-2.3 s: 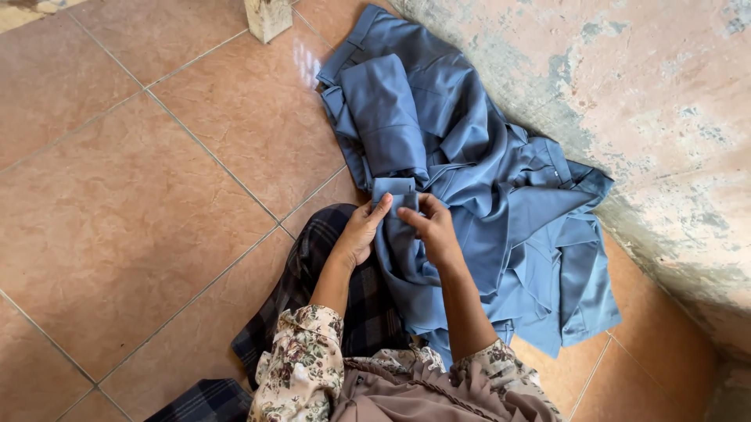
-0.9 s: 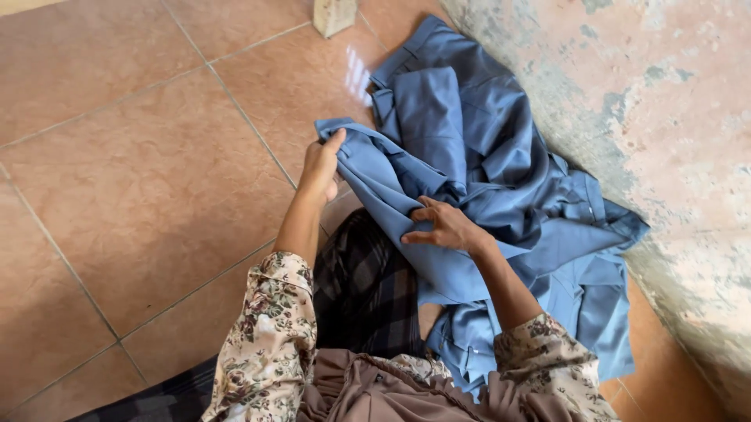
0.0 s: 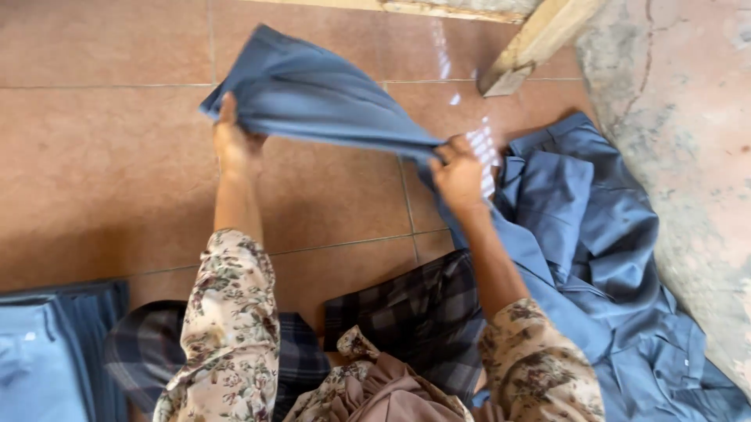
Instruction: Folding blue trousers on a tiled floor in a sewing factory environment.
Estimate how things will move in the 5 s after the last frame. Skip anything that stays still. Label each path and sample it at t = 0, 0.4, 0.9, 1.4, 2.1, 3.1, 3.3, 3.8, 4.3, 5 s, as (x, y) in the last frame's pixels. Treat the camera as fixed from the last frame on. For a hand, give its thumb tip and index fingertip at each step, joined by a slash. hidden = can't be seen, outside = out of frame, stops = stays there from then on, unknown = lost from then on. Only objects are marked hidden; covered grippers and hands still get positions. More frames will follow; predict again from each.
blue trousers: (393, 127) (321, 187) (308, 187) (238, 186) (222, 178) (189, 188) (229, 191) (232, 196) (234, 204) (244, 194)
left hand: (229, 92)/(234, 103) (159, 221)/(159, 233) (288, 203)/(309, 226) (154, 201)/(169, 214) (213, 183)/(225, 185) outside/(26, 177) (73, 227)/(89, 229) (169, 212)/(92, 215) (100, 234)/(95, 231) (260, 236)/(265, 230)
right hand: (432, 162)/(436, 157) (334, 244)/(338, 245) (320, 235)/(324, 235) (334, 238)/(341, 241) (329, 231)/(345, 224) (419, 192)/(405, 177) (404, 209)/(393, 198) (401, 177)/(387, 168) (406, 238)/(409, 237) (413, 196)/(426, 182)

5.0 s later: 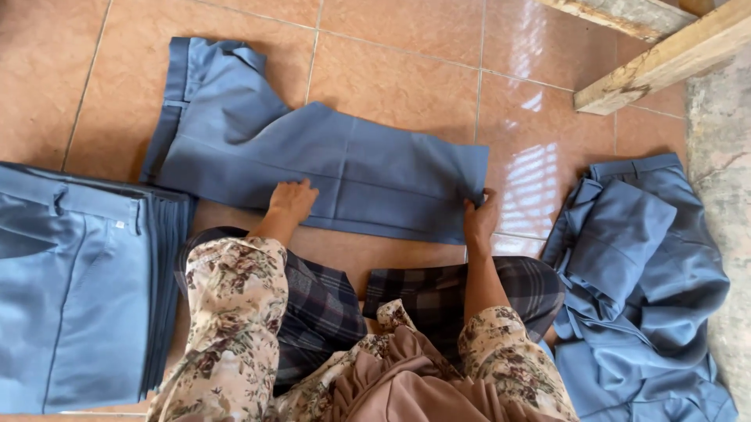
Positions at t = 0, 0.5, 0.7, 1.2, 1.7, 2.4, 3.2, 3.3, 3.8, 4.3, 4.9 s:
blue trousers: (299, 158) (308, 155) (307, 156) (299, 167) (321, 168) (342, 164) (338, 165) (335, 156) (310, 157) (314, 158) (310, 150)
left hand: (303, 203)/(308, 199) (307, 192)/(307, 183) (295, 195)/(290, 186) (310, 216)/(315, 196) (315, 210)/(313, 169) (371, 228)/(385, 200) (423, 199)/(426, 197) (369, 176)/(380, 181) (335, 193)/(327, 187) (378, 197)/(379, 174) (359, 194)/(352, 171)
right hand: (465, 202)/(482, 192) (469, 193)/(475, 187) (472, 197)/(480, 186) (450, 206)/(474, 204) (479, 194)/(494, 176) (543, 198)/(544, 186) (492, 184)/(488, 167) (448, 190)/(447, 160) (443, 190)/(443, 177) (410, 190)/(418, 172) (389, 199)/(397, 177)

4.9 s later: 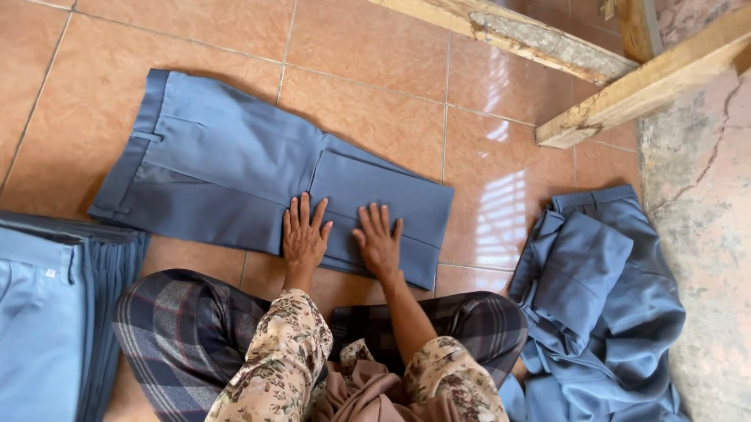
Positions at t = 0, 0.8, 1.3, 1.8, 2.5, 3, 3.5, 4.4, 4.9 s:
blue trousers: (282, 178) (273, 187) (287, 184) (341, 212) (331, 204) (351, 202) stops
left hand: (331, 222)/(324, 199) (329, 225)/(320, 201) (339, 231)/(325, 210) (386, 247)/(391, 244) (270, 208)/(263, 213) (294, 230)/(283, 228) (326, 220)/(319, 200) stops
right hand: (361, 228)/(369, 205) (428, 230)/(442, 221) (455, 214)/(453, 216) (424, 197)/(441, 190) (358, 234)/(380, 216) (385, 221)/(397, 205) (354, 220)/(355, 201) (402, 164)/(413, 150) (387, 216)/(403, 202)

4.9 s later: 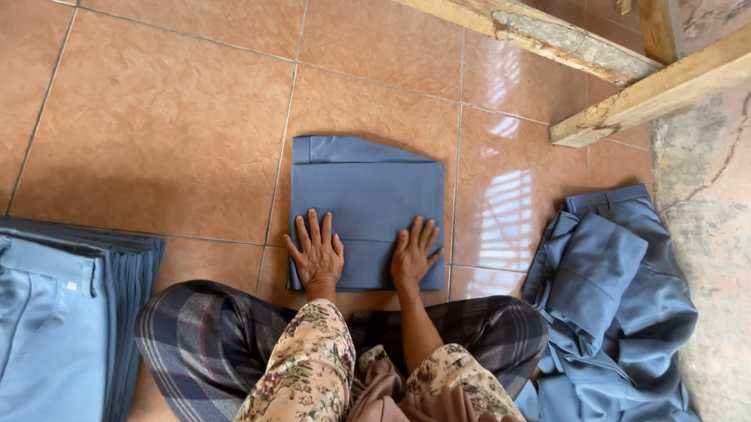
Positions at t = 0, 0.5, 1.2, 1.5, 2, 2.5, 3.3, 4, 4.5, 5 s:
blue trousers: (366, 213) (372, 214) (320, 218) (288, 228) (343, 196) (347, 231) (201, 203) (46, 341) (23, 344) (23, 344)
left hand: (334, 235)/(328, 213) (318, 240)/(294, 218) (301, 254)/(283, 247) (329, 226)/(290, 208) (376, 267)/(364, 275) (375, 308)/(367, 305) outside/(47, 421) outside outside (31, 419)/outside
right hand: (402, 232)/(418, 217) (419, 237)/(437, 222) (388, 284)/(374, 248) (376, 266)/(373, 260) (391, 254)/(398, 246) (411, 222)/(414, 223) (262, 164)/(260, 132) (107, 317)/(125, 259) (40, 388)/(5, 343) (56, 404)/(9, 370)

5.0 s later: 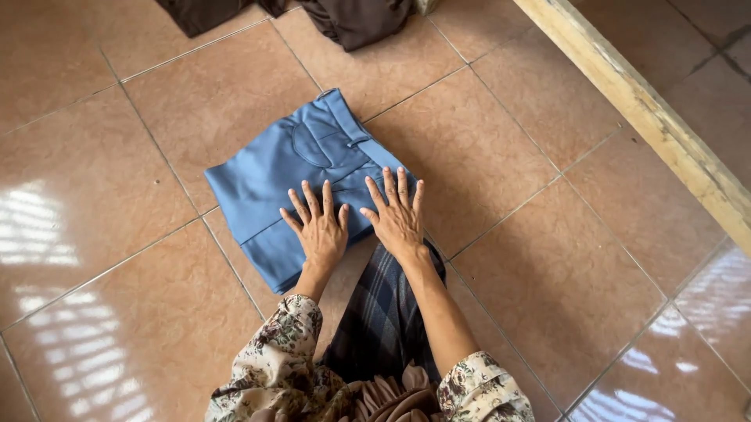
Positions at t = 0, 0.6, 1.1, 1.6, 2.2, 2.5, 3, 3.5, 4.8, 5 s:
left hand: (347, 207)/(328, 184) (477, 231)/(471, 202) (555, 339)/(553, 310) outside outside outside outside outside (596, 419)/(594, 388) (585, 376)/(558, 361)
right hand: (364, 210)/(370, 180) (480, 239)/(505, 218) (566, 351)/(600, 349) outside outside outside outside outside (691, 421)/(718, 408) (656, 401)/(656, 396)

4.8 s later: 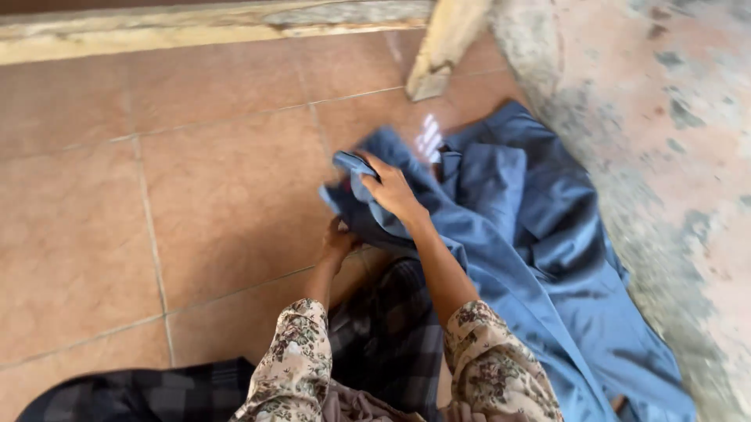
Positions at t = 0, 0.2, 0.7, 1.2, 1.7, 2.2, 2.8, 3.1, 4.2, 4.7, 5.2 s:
blue trousers: (475, 258) (462, 250) (450, 238) (431, 230) (365, 222) (341, 215) (281, 208) (216, 177) (209, 241) (193, 235) (188, 241)
left hand: (364, 234)/(346, 215) (327, 229)/(317, 235) (296, 220)/(311, 236) (299, 200)/(304, 207) (217, 251)/(253, 250) (229, 218)/(247, 227) (91, 217)/(115, 222) (52, 225)/(84, 228) (177, 266)/(206, 279) (53, 266)/(73, 269) (89, 298)/(102, 302)
right hand: (365, 180)/(358, 154) (350, 191)/(352, 181) (344, 220)/(352, 214) (347, 168)/(353, 165) (280, 255)/(264, 253) (308, 256)/(311, 250) (314, 192)/(315, 179) (303, 209)/(280, 198) (207, 290)/(200, 288) (263, 303)/(248, 287) (281, 270)/(266, 262)

